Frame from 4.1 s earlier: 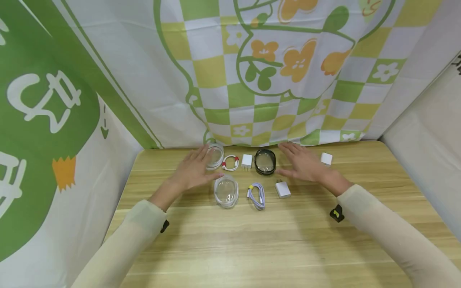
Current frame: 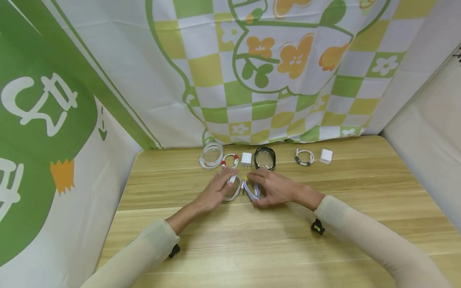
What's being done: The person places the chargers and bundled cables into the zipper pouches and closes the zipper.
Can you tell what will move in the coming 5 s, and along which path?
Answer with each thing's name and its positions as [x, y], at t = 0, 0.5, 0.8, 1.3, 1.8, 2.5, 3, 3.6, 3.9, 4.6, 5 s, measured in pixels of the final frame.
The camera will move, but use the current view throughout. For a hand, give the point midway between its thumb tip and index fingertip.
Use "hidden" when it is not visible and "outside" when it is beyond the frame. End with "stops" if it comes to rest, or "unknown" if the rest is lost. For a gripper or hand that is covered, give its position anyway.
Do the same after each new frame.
coiled purple cable with yellow tie: [251, 190] [245, 189] [243, 189] [240, 190] [238, 187] [233, 184] stops
left hand: [229, 175] [227, 175] [225, 174] [223, 173] [219, 172] stops
right hand: [244, 188] [237, 188] [235, 188] [233, 189] [230, 186] [225, 183] stops

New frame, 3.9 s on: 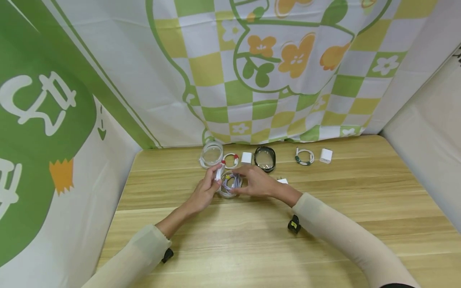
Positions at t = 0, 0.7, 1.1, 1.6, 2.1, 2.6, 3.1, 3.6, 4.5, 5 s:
right hand: [226, 181] [221, 182] [222, 182] [222, 181] [224, 180] [227, 178] [241, 176] [254, 178] [271, 185] [273, 186]

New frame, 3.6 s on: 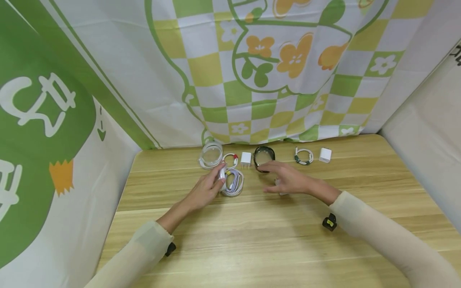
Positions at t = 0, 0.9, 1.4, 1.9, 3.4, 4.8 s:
white charger: [279, 185] [283, 186] [283, 186] [283, 186] [270, 183] [243, 176]
right hand: [254, 178] [271, 185] [272, 186] [271, 186] [259, 183] [234, 178]

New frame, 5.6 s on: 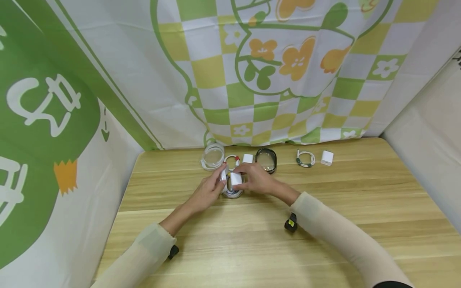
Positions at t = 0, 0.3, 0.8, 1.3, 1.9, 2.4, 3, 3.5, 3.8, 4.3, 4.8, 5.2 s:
left hand: [220, 172] [220, 172] [220, 172] [221, 172] [223, 173] [225, 173] [222, 169] [225, 167] [229, 171] [230, 172] [226, 174] [221, 178]
right hand: [227, 181] [225, 182] [226, 183] [229, 181] [229, 181] [234, 178] [236, 173] [234, 174] [233, 176] [231, 178] [232, 176] [230, 174]

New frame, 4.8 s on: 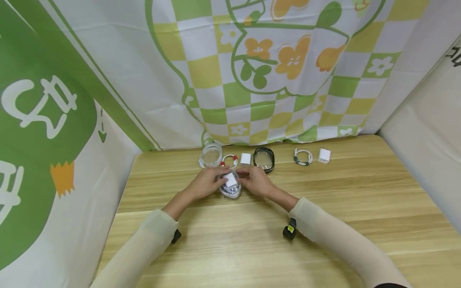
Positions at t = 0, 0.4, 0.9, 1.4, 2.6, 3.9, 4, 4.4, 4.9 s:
left hand: [224, 174] [220, 178] [218, 178] [225, 181] [220, 183] stops
right hand: [230, 175] [228, 173] [228, 173] [230, 186] [230, 180] [232, 192] [231, 192] stops

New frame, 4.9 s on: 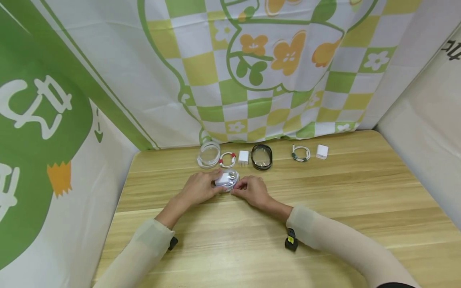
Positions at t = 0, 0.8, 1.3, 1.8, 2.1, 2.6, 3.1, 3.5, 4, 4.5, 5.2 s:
right hand: [226, 190] [230, 187] [235, 180] [235, 175] [235, 177] [233, 190] [229, 193] [230, 190] [234, 184] [235, 178] [235, 173]

